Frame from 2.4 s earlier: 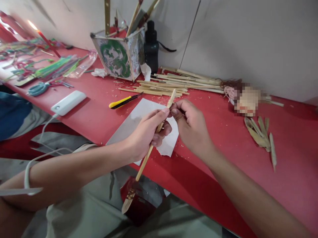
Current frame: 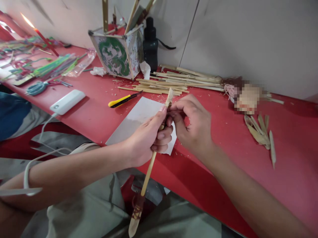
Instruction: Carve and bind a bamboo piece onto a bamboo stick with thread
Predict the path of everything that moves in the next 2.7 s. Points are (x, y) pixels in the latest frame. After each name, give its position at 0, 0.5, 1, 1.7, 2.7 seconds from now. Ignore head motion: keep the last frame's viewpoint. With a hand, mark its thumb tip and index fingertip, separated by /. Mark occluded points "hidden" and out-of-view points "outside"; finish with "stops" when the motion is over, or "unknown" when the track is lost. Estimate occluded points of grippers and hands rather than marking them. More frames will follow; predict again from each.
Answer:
bamboo stick with bound bamboo pieces: (154, 156) (152, 157) (151, 156) (155, 144) (151, 157)

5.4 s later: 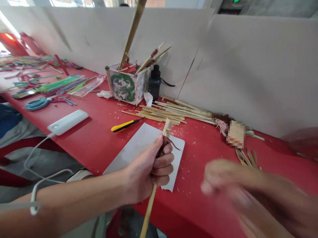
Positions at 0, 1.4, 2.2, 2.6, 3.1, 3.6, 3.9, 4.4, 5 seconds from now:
bamboo stick with bound bamboo pieces: (154, 190) (160, 194) (159, 191) (158, 191) (158, 192) (158, 191) (157, 191) (158, 183) (158, 187)
brown binding thread: (167, 141) (182, 153) (179, 153) (179, 152) (179, 151) (178, 152) (177, 151) (179, 156) (180, 156)
left hand: (165, 134)/(165, 153) (177, 145)/(175, 171) (176, 144)/(173, 167) (177, 144)/(173, 167) (176, 144)/(174, 167) (174, 142)/(172, 164) (173, 141)/(172, 165) (178, 148)/(170, 171) (180, 150)/(172, 172)
right hand: (212, 180)/(210, 174) (189, 152)/(187, 157) (186, 156)/(179, 156) (186, 153)/(184, 158) (185, 149)/(184, 153) (186, 154)/(180, 155) (184, 157)/(178, 155) (184, 159)/(180, 156) (186, 156)/(183, 158)

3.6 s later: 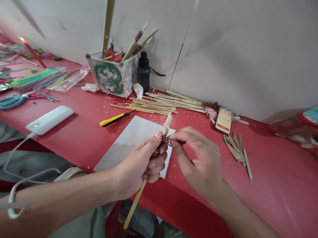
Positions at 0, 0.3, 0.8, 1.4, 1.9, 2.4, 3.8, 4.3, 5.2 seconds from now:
bamboo stick with bound bamboo pieces: (146, 179) (145, 179) (146, 172) (147, 175) (147, 178) (144, 178) (143, 174) (142, 171) (151, 155)
left hand: (162, 130)/(161, 152) (161, 129)/(160, 153) (166, 136)/(159, 158) (168, 137)/(161, 159) (164, 134)/(162, 156) (171, 138)/(165, 150) (166, 134)/(165, 150) (166, 134)/(163, 149) (164, 145)/(167, 146)

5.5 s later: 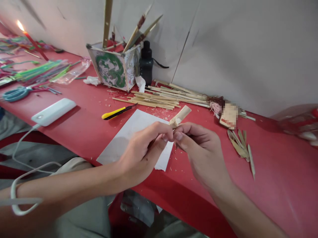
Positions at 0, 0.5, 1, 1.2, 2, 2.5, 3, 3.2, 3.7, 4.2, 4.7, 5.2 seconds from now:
bamboo stick with bound bamboo pieces: (154, 147) (154, 145) (152, 150) (151, 150) (147, 154) (143, 158) (141, 163) (139, 165) (140, 165) (146, 163) stops
brown binding thread: (173, 132) (173, 131) (172, 131) (169, 130) (168, 130) (170, 129) (171, 130) (170, 130) (165, 123) (166, 133) (165, 126) (167, 125)
left hand: (167, 137)/(171, 140) (169, 135)/(170, 138) (167, 131)/(165, 136) (165, 129)/(164, 135) (167, 127)/(168, 134) (173, 128)/(169, 139) (169, 131)/(169, 139) (168, 129)/(165, 139) (159, 123)/(162, 128) (164, 127)/(164, 135) (173, 129)/(166, 132) (165, 122)/(164, 124)
right hand: (173, 131)/(174, 139) (173, 131)/(174, 141) (178, 129)/(176, 132) (172, 135)/(167, 134) (176, 133)/(174, 136) (180, 133)/(178, 135) (183, 129)/(182, 135) (183, 130)/(182, 137) (179, 125)/(178, 129) (173, 128)/(172, 132) (174, 126)/(173, 129) (176, 125)/(176, 128)

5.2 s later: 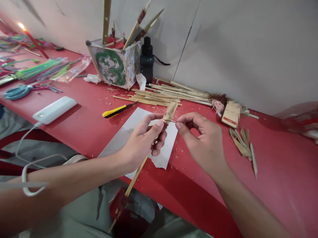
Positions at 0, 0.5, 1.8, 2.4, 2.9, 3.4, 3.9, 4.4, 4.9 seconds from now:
bamboo stick with bound bamboo pieces: (145, 161) (145, 161) (145, 164) (147, 163) (142, 158) (140, 158) (148, 148) (164, 145) (161, 145)
brown binding thread: (167, 122) (167, 125) (169, 125) (170, 130) (167, 126) (165, 126) (173, 116) (193, 119) (188, 120)
left hand: (166, 119)/(165, 122) (173, 126)/(162, 126) (169, 126)/(173, 131) (172, 129)/(174, 136) (164, 126)/(164, 121) (163, 122)/(161, 126) (174, 111)/(175, 121) (192, 117)/(192, 121) (189, 121)/(187, 122)
right hand: (177, 123)/(177, 125) (171, 128)/(170, 131) (174, 126)/(170, 128) (176, 130)/(174, 136) (170, 128)/(171, 135) (171, 127)/(169, 129) (179, 118)/(174, 115) (196, 123)/(193, 120) (195, 124)/(193, 122)

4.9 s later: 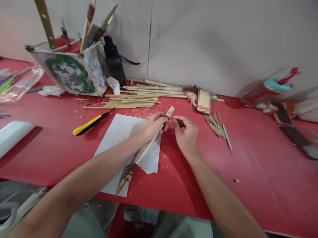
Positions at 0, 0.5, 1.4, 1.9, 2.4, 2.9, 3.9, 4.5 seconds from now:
bamboo stick with bound bamboo pieces: (148, 149) (145, 149) (146, 150) (147, 157) (149, 163) (155, 175) (158, 175) (164, 176)
brown binding thread: (168, 118) (167, 117) (167, 117) (173, 123) (177, 127) (189, 143) (184, 145) (186, 148)
left hand: (169, 119)/(168, 120) (166, 116)/(164, 121) (167, 118)/(166, 119) (172, 123)/(171, 124) (175, 130)/(173, 129) (188, 144)/(184, 143) (184, 148)/(180, 144) (188, 152)/(185, 150)
right hand: (174, 120)/(173, 118) (173, 119)/(168, 116) (171, 121)/(169, 118) (178, 125)/(176, 123) (186, 133)/(182, 133) (195, 146)/(192, 146) (190, 150)/(184, 146) (192, 152)/(188, 151)

